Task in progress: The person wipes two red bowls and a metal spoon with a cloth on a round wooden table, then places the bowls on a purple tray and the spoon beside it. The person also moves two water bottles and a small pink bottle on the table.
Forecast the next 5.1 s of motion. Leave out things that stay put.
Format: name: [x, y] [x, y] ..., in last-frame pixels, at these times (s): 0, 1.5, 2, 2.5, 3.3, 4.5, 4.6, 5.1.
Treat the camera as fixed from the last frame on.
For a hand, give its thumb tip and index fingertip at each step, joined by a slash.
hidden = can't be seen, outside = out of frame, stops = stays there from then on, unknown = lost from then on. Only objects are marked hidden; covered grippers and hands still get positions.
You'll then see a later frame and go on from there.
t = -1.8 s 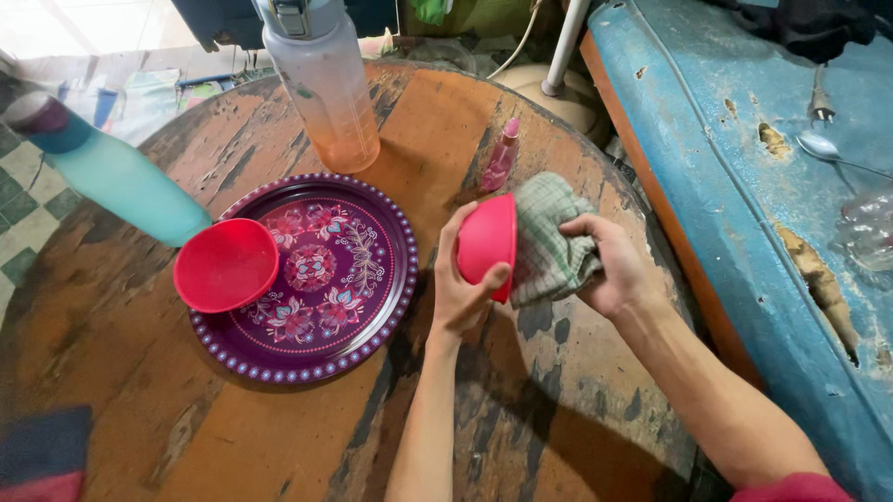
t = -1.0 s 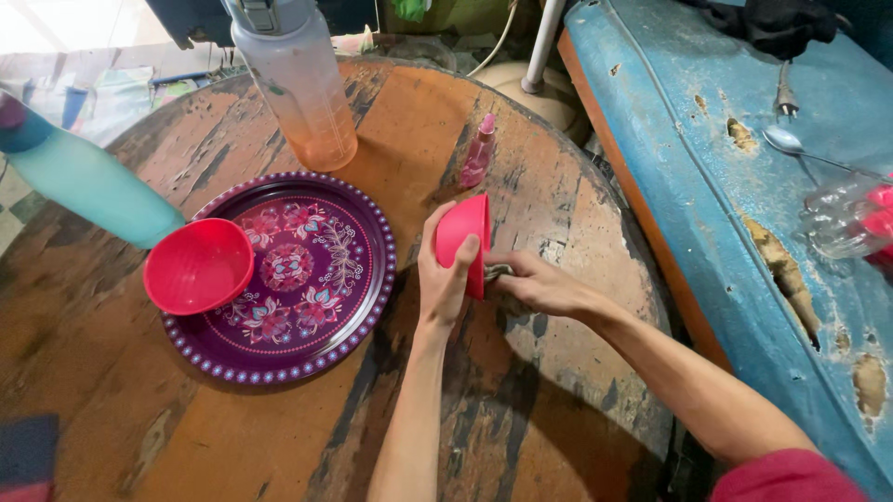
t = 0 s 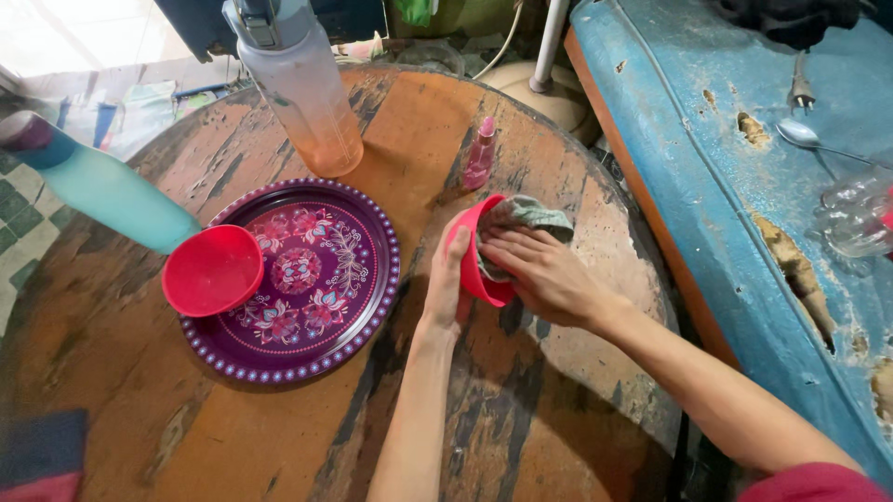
red plastic bowl: [481, 251] [470, 251] [476, 250] [496, 254] [492, 248] [469, 254] [471, 251] [463, 261]
green checked cloth: [522, 226] [497, 237] [486, 246] [509, 277] [512, 226] [490, 261] [506, 291] [502, 287]
left hand: [459, 229]/[473, 209] [442, 232]/[460, 212] [427, 245]/[469, 235] [476, 243]/[479, 218] [473, 232]/[472, 214] [466, 240]/[451, 223] [479, 248]/[444, 221] [481, 272]/[432, 223]
right hand: [512, 277]/[481, 245] [495, 279]/[473, 239] [482, 289]/[460, 247] [516, 290]/[486, 265] [503, 253]/[484, 226] [476, 271]/[463, 243] [477, 263]/[459, 235] [501, 284]/[474, 232]

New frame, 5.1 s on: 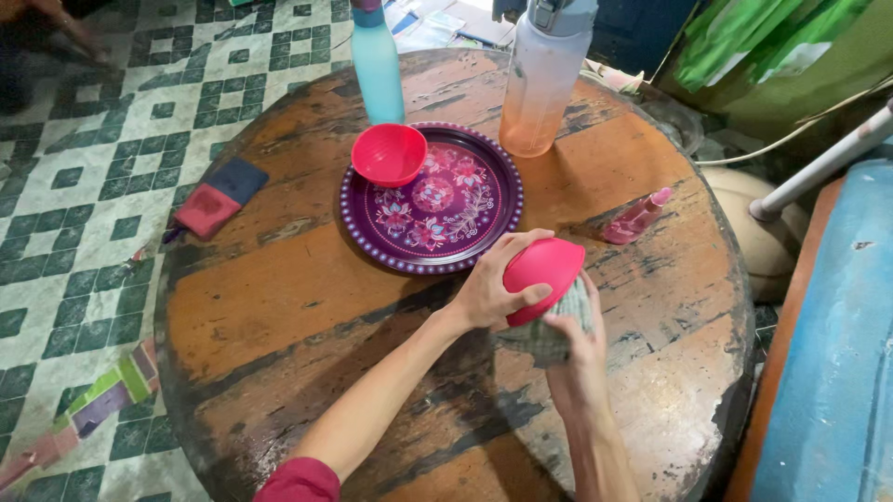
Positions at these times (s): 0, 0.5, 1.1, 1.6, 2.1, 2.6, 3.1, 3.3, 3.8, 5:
red plastic bowl: [543, 276] [500, 278] [505, 285] [518, 275] [507, 273] [524, 280] [494, 280] [493, 272] [480, 281] [410, 281]
green checked cloth: [554, 321] [540, 284] [536, 326] [512, 332] [553, 271] [552, 325] [526, 271] [522, 283] [527, 311] [445, 327]
left hand: [547, 292]/[545, 234] [508, 254]/[517, 252] [510, 310]/[519, 243] [528, 282]/[530, 229] [508, 240]/[524, 249] [528, 302]/[531, 232] [477, 238]/[506, 247] [490, 243]/[501, 232] [479, 296]/[476, 234] [412, 297]/[411, 236]
right hand: [554, 315]/[570, 268] [495, 324]/[505, 285] [563, 309]/[539, 278] [518, 331]/[529, 276] [524, 318]/[512, 273] [575, 310]/[555, 277] [514, 310]/[522, 263] [499, 317]/[505, 267] [553, 292]/[530, 268] [463, 291]/[443, 275]

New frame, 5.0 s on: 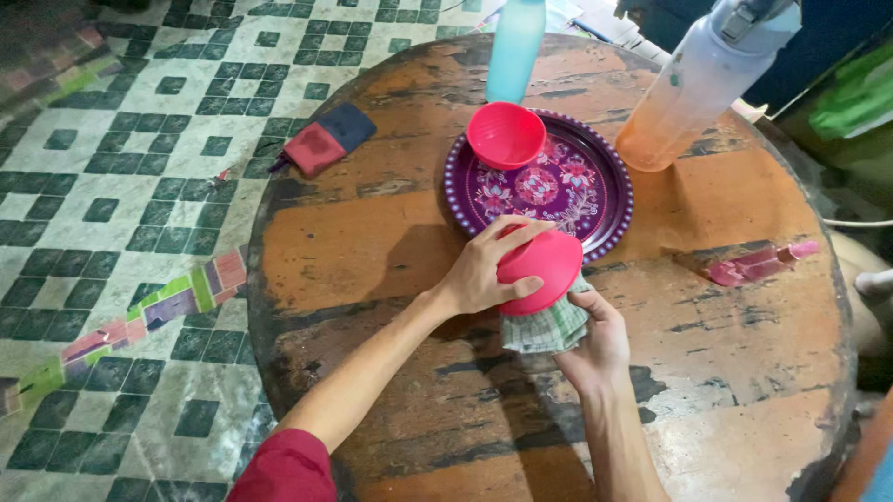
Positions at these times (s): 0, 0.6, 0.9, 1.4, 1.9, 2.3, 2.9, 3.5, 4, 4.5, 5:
red plastic bowl: [540, 269] [459, 251] [418, 246] [372, 213] [404, 188] [437, 213] [488, 180] [555, 194] [566, 197] [558, 202] [575, 193]
green checked cloth: [547, 322] [504, 251] [426, 300] [417, 245] [422, 184] [436, 162] [533, 183] [578, 199] [615, 210] [600, 188] [567, 210]
left hand: [543, 286]/[548, 224] [415, 223]/[456, 225] [422, 244]/[412, 204] [336, 185]/[338, 158] [391, 177]/[387, 163] [445, 212]/[436, 170] [498, 196]/[473, 147] [567, 217]/[560, 158] [566, 223]/[557, 166] [561, 221]/[556, 172] [562, 216]/[560, 169]
right hand: [577, 292]/[555, 270] [510, 278]/[527, 227] [436, 271]/[441, 228] [413, 209]/[411, 196] [424, 208]/[441, 165] [439, 171]/[430, 136] [527, 205]/[544, 172] [560, 229]/[585, 189] [603, 223]/[619, 205] [591, 205]/[610, 186] [542, 239]/[574, 198]

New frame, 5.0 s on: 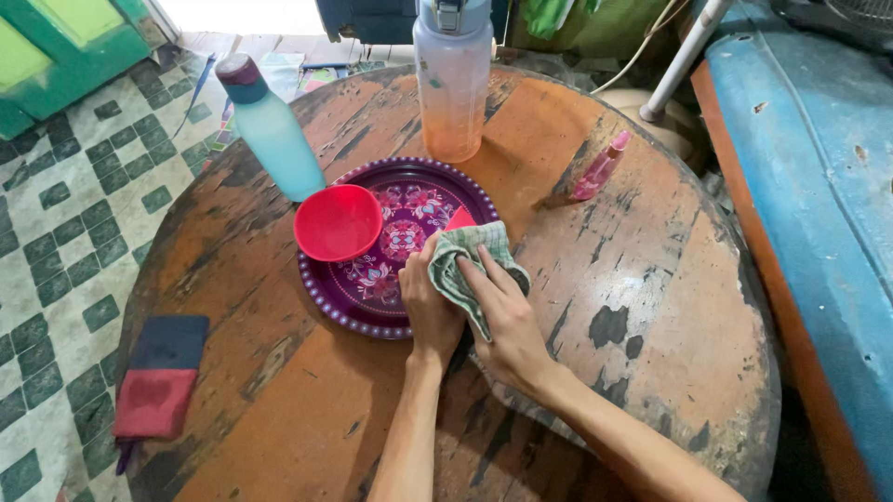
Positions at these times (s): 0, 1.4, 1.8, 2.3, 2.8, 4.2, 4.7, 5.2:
red plastic bowl: [460, 240] [582, 235] [609, 242] [621, 245] [636, 237] [665, 249] [656, 246] [634, 233]
green checked cloth: [472, 265] [623, 251] [657, 241] [652, 221] [670, 260] [705, 242] [704, 225] [694, 270]
left hand: [467, 266]/[432, 230] [577, 247]/[602, 238] [617, 250]/[639, 251] [622, 249]/[647, 247] [600, 246]/[649, 251] [656, 258]/[668, 244] [651, 259]/[651, 244] [631, 252]/[619, 227]
right hand: [472, 304]/[469, 253] [608, 295]/[614, 247] [643, 270]/[652, 232] [654, 236]/[651, 198] [657, 300]/[662, 254] [710, 256]/[708, 232] [708, 241]/[706, 216] [721, 272]/[726, 241]

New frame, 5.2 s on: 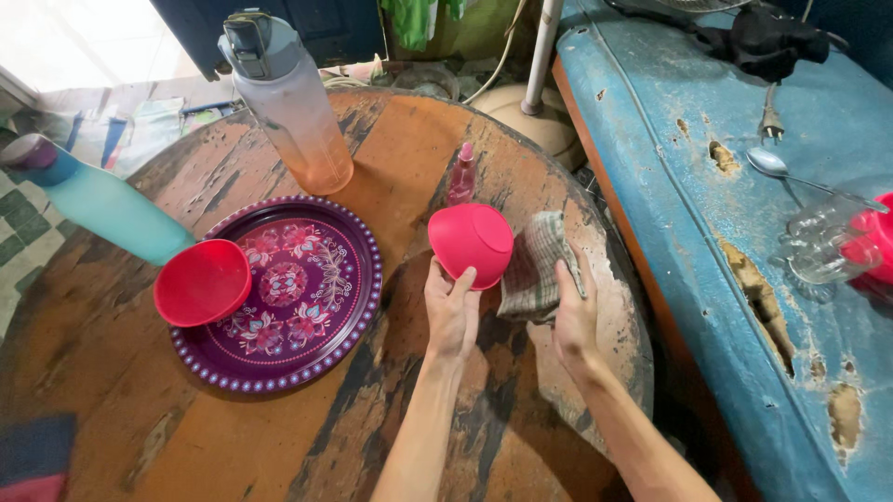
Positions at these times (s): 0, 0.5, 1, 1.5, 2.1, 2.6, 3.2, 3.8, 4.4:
red plastic bowl: [472, 244] [472, 249] [466, 231] [508, 237] [493, 259] [501, 267] [482, 274] [438, 254] [453, 266]
green checked cloth: [537, 266] [520, 227] [511, 272] [539, 247] [516, 249] [532, 221] [504, 223] [496, 260] [476, 245]
left hand: [471, 265]/[459, 240] [472, 265]/[472, 244] [480, 256]/[478, 237] [501, 271]/[500, 255] [516, 293]/[522, 260] [512, 307]/[522, 270] [502, 314]/[504, 281] [435, 262]/[439, 243] [461, 287]/[464, 280]
right hand: [558, 265]/[560, 233] [520, 240]/[520, 218] [504, 287]/[511, 255] [544, 220]/[522, 219] [513, 269]/[516, 253] [536, 216]/[531, 218] [514, 223]/[509, 222] [498, 267]/[500, 247] [462, 216]/[458, 215]

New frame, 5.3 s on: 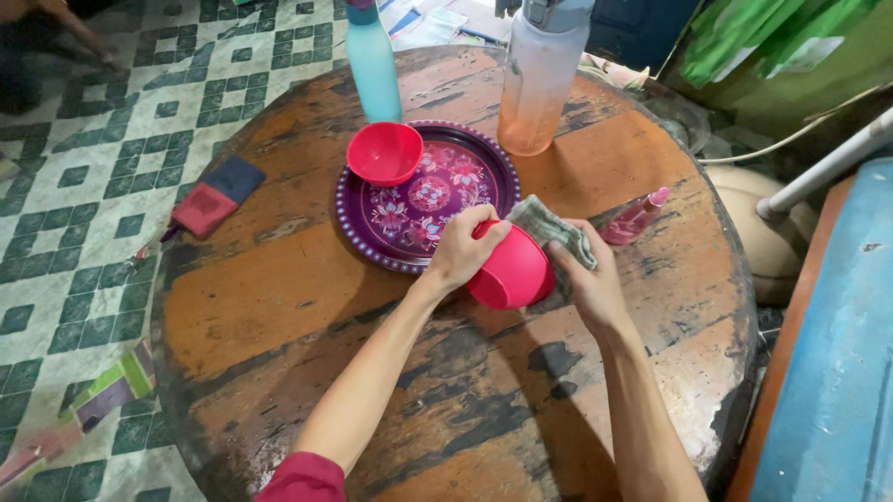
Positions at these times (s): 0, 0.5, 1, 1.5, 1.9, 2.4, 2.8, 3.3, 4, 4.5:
red plastic bowl: [508, 266] [493, 219] [450, 218] [464, 224] [442, 216] [439, 235] [462, 235] [447, 239] [451, 235] [434, 237]
green checked cloth: [551, 230] [529, 227] [470, 232] [502, 245] [459, 254] [449, 268] [502, 248] [461, 270] [487, 257] [451, 217]
left hand: [504, 224]/[491, 234] [477, 197]/[459, 171] [416, 193]/[436, 187] [465, 227]/[458, 186] [424, 202]/[434, 177] [433, 218]/[438, 207] [472, 253]/[452, 193] [439, 222]/[448, 201] [449, 237]/[441, 195] [404, 202]/[441, 212]
right hand: [551, 246]/[551, 229] [497, 223]/[521, 185] [456, 271]/[443, 234] [507, 209]/[486, 197] [450, 268]/[433, 238] [446, 269]/[427, 247] [499, 218]/[476, 209] [451, 273]/[422, 250] [481, 232]/[460, 224] [474, 245]/[458, 212]

